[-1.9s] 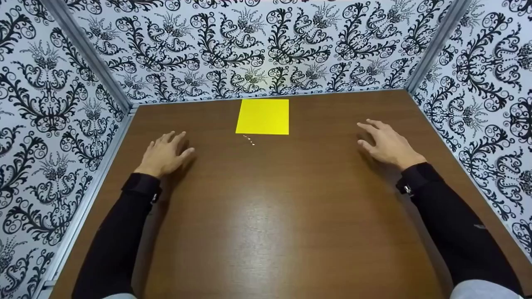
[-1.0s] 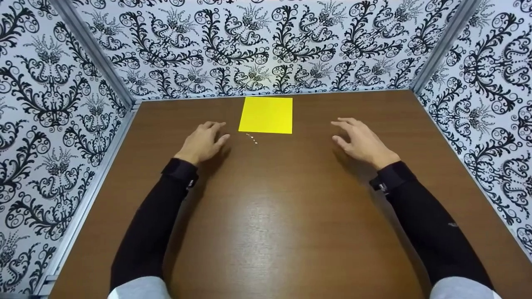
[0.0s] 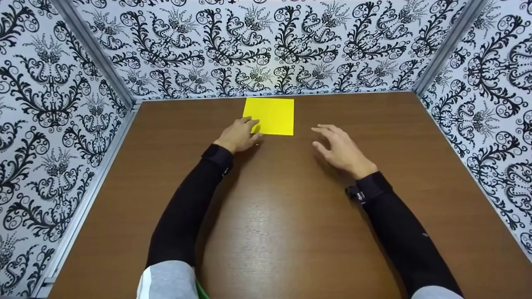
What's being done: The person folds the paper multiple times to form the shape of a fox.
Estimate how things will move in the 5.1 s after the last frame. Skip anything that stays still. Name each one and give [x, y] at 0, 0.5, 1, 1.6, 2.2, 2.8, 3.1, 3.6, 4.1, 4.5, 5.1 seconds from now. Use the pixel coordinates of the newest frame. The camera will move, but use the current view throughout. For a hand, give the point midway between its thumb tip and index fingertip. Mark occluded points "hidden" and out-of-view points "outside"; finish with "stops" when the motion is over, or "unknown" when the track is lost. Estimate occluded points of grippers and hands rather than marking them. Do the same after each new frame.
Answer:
yellow origami paper: [269, 116] [270, 118] [272, 122] [276, 131] [279, 138] [281, 145] [283, 149] [284, 151] [281, 156] stops
left hand: [262, 129] [264, 136] [267, 143] [269, 151] [271, 160] [269, 165] [269, 165] [269, 167] [275, 164] stops
right hand: [315, 138] [314, 139] [312, 140] [310, 145] [310, 148] [308, 155] [306, 161] [303, 168] [301, 175] [298, 178] [295, 179]

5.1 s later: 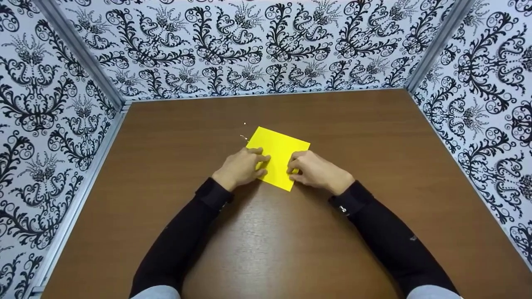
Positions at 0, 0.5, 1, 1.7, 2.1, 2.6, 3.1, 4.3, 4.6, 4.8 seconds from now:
left hand: [270, 167] [269, 165] [262, 145] [262, 136] [263, 134] [263, 134] [263, 132] [267, 143] [269, 148] [270, 152]

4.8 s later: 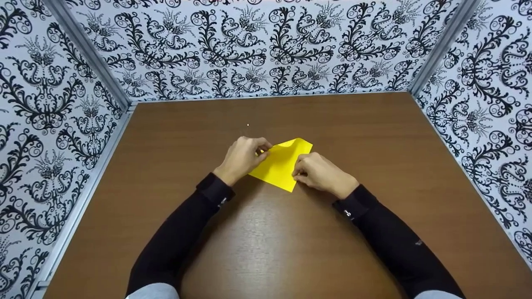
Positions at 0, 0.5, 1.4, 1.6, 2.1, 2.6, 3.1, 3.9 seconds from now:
left hand: [272, 153] [277, 161] [279, 173] [279, 176] [280, 180] [282, 182] stops

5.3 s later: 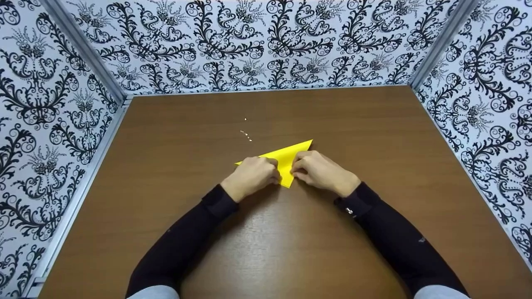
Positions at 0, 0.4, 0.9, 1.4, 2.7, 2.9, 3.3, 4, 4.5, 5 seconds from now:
right hand: [294, 177] [292, 177] [290, 179] [291, 179] [291, 178] [291, 170] [286, 150] [275, 154] stops

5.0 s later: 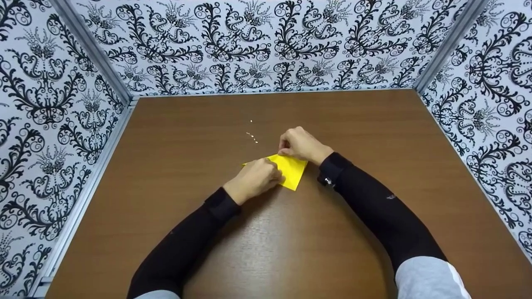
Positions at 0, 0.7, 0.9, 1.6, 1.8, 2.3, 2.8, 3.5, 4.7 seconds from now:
left hand: [281, 182] [282, 184] [281, 183] [281, 183] [281, 183] [281, 184] [281, 184] [283, 183] [280, 164]
right hand: [281, 154] [295, 149] [299, 148] [318, 142] [320, 142] [322, 142] [305, 156] [297, 172] [297, 171]

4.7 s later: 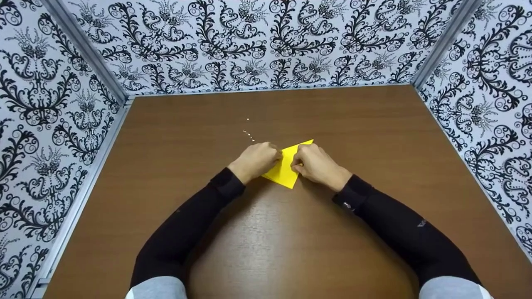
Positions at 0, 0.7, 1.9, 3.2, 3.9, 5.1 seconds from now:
left hand: [277, 162] [270, 163] [251, 170] [233, 176] [239, 170] [275, 175]

